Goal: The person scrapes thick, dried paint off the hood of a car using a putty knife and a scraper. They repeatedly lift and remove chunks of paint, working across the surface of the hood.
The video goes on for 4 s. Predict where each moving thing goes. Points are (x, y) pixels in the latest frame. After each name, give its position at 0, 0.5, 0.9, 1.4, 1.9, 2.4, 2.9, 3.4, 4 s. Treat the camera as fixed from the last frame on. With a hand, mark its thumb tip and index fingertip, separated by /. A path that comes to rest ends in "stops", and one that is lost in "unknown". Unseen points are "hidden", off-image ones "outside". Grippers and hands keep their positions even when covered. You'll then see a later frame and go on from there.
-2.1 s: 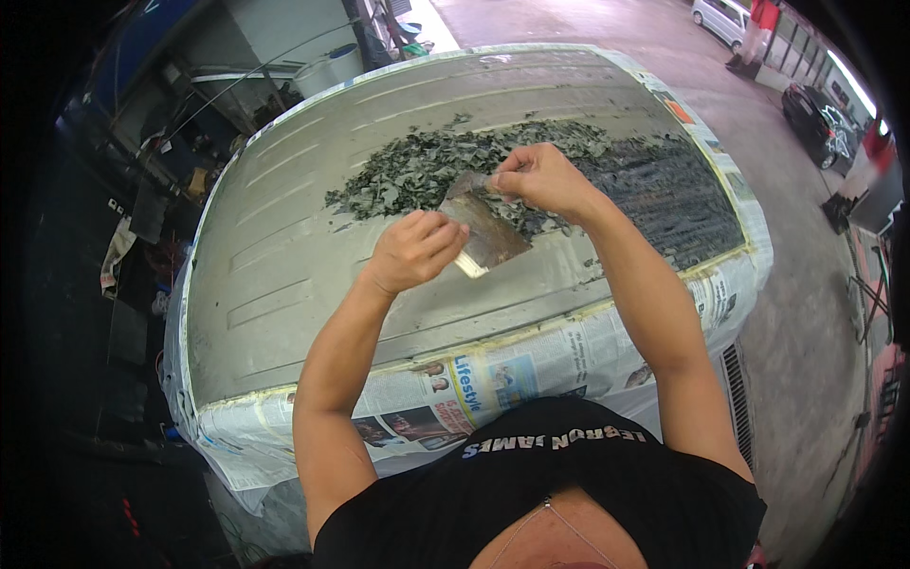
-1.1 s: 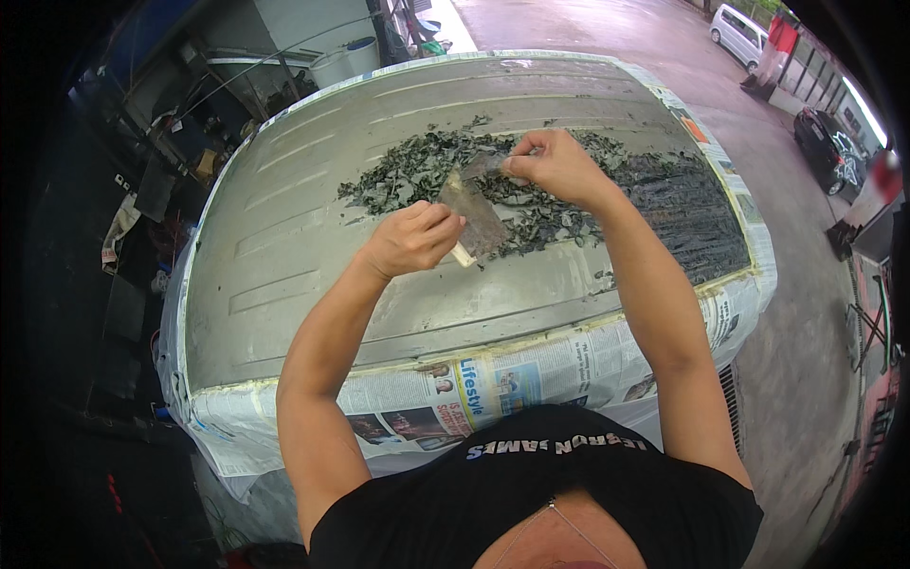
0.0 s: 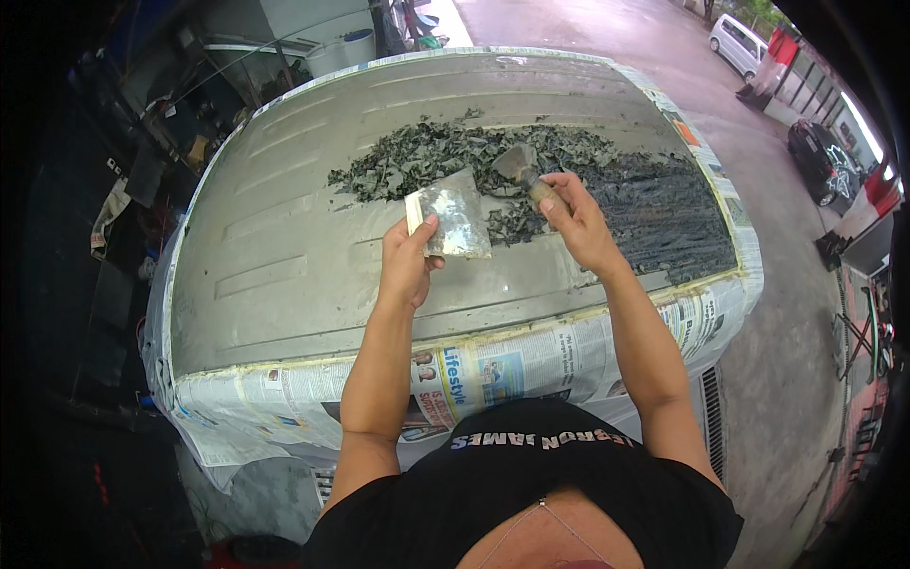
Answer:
wide metal scraper with white grip: (449, 218) (448, 217) (453, 220) (387, 240) (340, 290) (485, 275) (486, 269) (618, 230) (660, 294)
putty knife with wooden handle: (532, 178) (550, 225) (520, 198) (571, 128) (565, 244) (532, 307) (520, 322) (463, 284) (354, 341)
left hand: (433, 217)/(440, 217) (436, 211)/(440, 205) (438, 216)/(438, 212) (384, 246)/(379, 240) (342, 298)/(340, 283) (495, 298)/(504, 290) (495, 295)/(508, 290) (479, 322)/(477, 312) (387, 364)/(382, 356)
right hand: (545, 201)/(543, 184) (561, 244)/(561, 228) (527, 209)/(534, 208) (578, 140)/(586, 139) (575, 258)/(580, 248) (515, 312)/(533, 291) (498, 322)/(506, 301) (655, 263)/(649, 266) (675, 290)/(671, 291)

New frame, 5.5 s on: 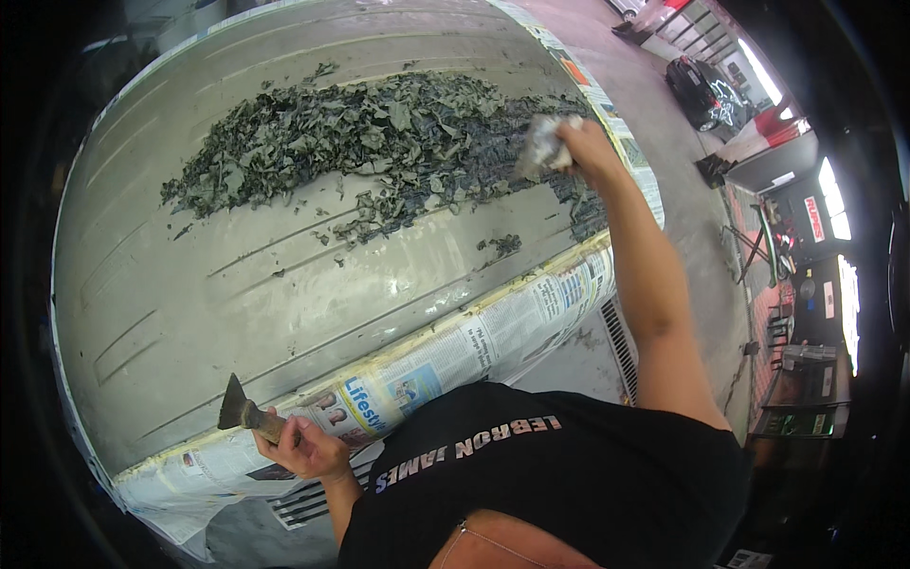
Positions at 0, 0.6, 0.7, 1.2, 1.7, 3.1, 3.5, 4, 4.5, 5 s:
wide metal scraper with white grip: (542, 147) (537, 206) (534, 193) (515, 134) (524, 183) (396, 156) (483, 164) (345, 120) (411, 75) (446, 127)
putty knife with wooden handle: (252, 414) (259, 405) (257, 404) (255, 409) (264, 397) (263, 383) (279, 377) (290, 375) (280, 388) (287, 389)
left hand: (295, 423)/(289, 418) (297, 418)/(292, 412) (298, 418)/(293, 413) (294, 418)/(286, 413) (302, 416)/(295, 409) (300, 414)/(300, 408) (311, 411)/(308, 406) (319, 412)/(315, 407) (313, 414)/(308, 411) (316, 420)/(312, 414)
right hand: (554, 131)/(548, 139) (550, 198)/(543, 196) (545, 190)/(540, 187) (514, 123)/(513, 127) (532, 173)/(534, 168) (413, 149)/(409, 152) (494, 144)/(493, 148) (350, 104)/(362, 113) (411, 65)/(415, 61) (449, 112)/(447, 109)

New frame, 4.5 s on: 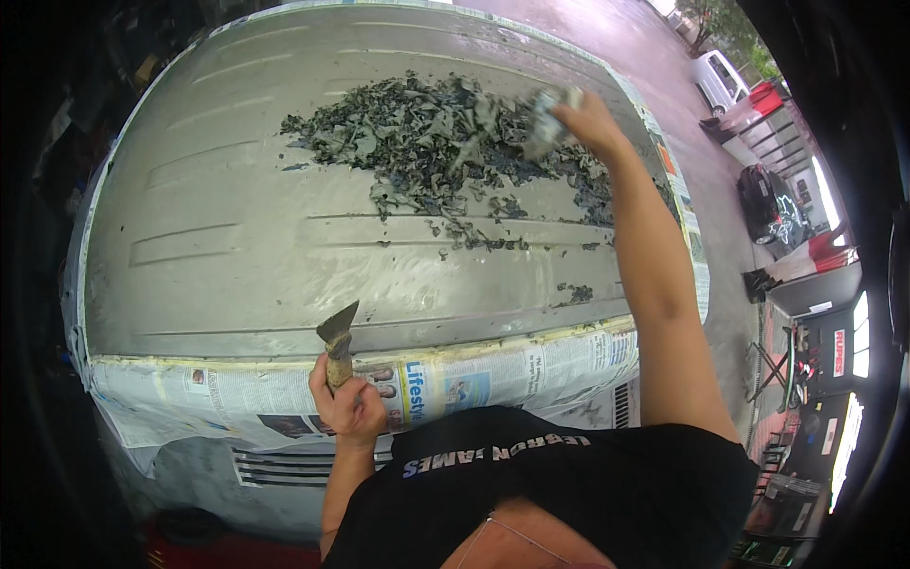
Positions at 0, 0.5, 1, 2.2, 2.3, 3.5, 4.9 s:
wide metal scraper with white grip: (547, 121) (556, 177) (426, 92) (517, 191) (515, 183) (541, 185) (501, 165)
right hand: (551, 112)/(554, 110) (563, 164)/(561, 161) (434, 66)/(439, 76) (528, 182)/(536, 179) (530, 182)/(536, 178) (550, 186)/(555, 185) (503, 155)/(503, 154)

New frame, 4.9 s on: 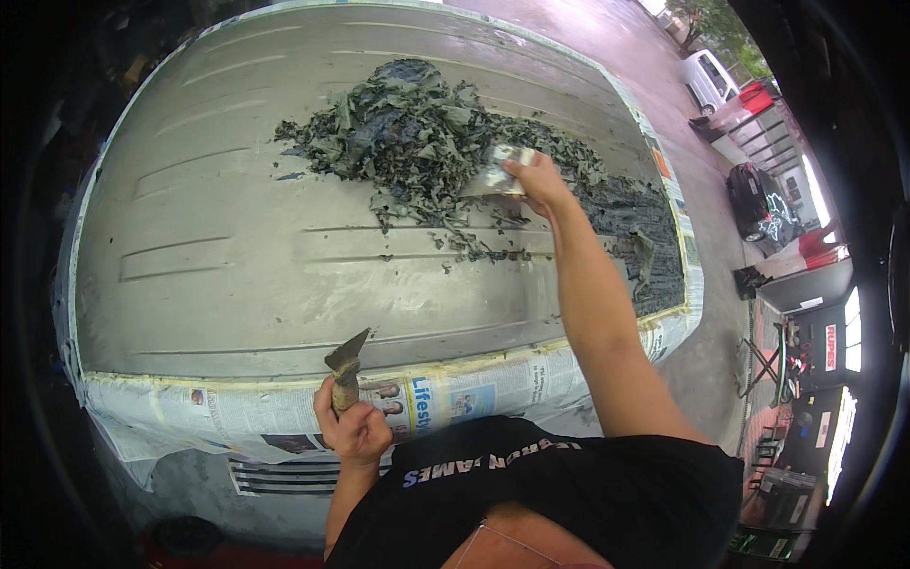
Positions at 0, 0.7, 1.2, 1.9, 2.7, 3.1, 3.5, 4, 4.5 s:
wide metal scraper with white grip: (502, 172) (531, 167) (473, 197) (530, 146) (506, 173) (572, 291) (509, 279) (593, 251) (541, 289)
putty knife with wooden handle: (346, 371) (348, 365) (345, 366) (340, 363) stops
right hand: (504, 162)/(504, 162) (532, 155)/(530, 154) (487, 186)/(480, 185) (541, 138)/(537, 143) (512, 168)/(507, 164) (581, 284)/(579, 278) (514, 273)/(516, 266) (601, 247)/(597, 242) (553, 284)/(554, 279)

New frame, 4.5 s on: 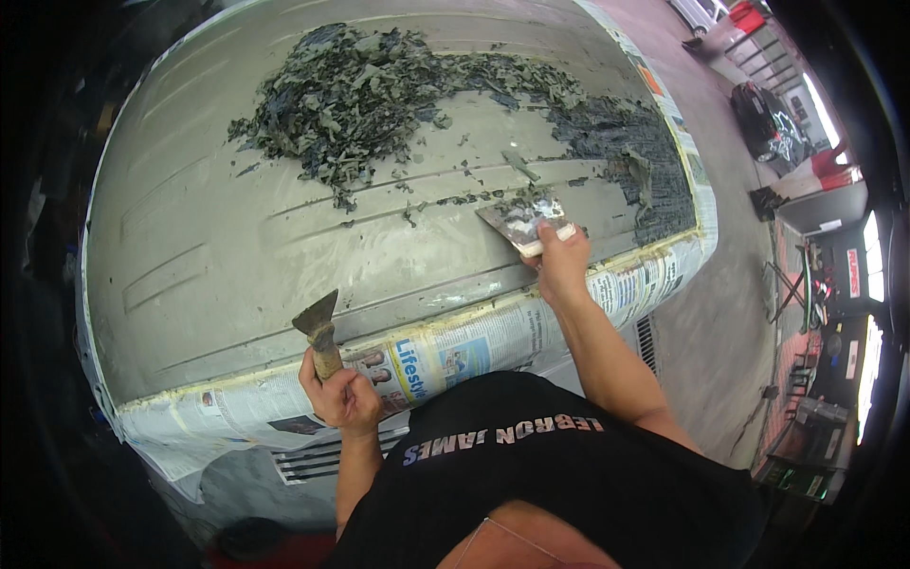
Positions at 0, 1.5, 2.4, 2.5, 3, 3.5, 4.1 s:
wide metal scraper with white grip: (526, 223) (493, 207) (520, 185) (543, 195) (505, 184) (518, 171) (489, 185)
right hand: (538, 216)/(539, 210) (504, 205)/(512, 195) (536, 178)/(538, 175) (558, 181)/(556, 179) (508, 170)/(509, 165) (524, 157)/(522, 154) (511, 169)/(510, 162)

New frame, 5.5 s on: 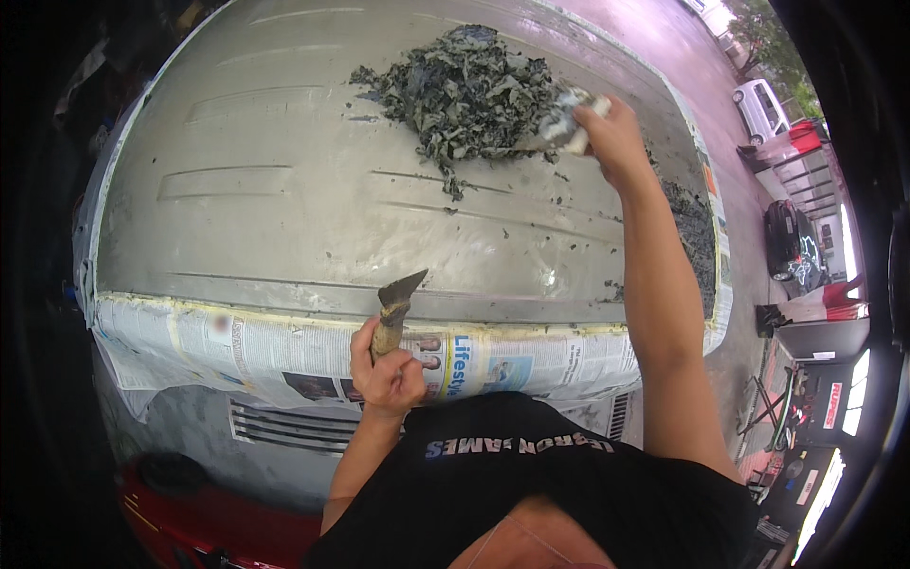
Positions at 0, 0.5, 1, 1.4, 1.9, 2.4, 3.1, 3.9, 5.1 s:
wide metal scraper with white grip: (567, 121) (578, 231) (546, 197) (477, 195) (575, 148) (599, 138) (560, 98) (584, 73) (604, 88)
putty knife with wooden handle: (394, 310) (390, 307) (383, 305) (381, 305) (373, 294) (458, 161) (540, 52) (507, 55) (492, 86)
left hand: (400, 355)/(405, 349) (399, 353)/(403, 348) (392, 351)/(397, 345) (391, 351)/(396, 345) (391, 342)/(395, 335) (456, 207)/(437, 167) (543, 61)/(524, 58) (515, 64)/(497, 56) (487, 102)/(470, 81)
right hand: (576, 114)/(578, 108) (595, 233)/(595, 228) (548, 213)/(555, 207) (492, 196)/(498, 189) (581, 144)/(583, 134) (606, 148)/(605, 137) (574, 111)/(575, 89) (594, 96)/(596, 76) (627, 90)/(626, 77)

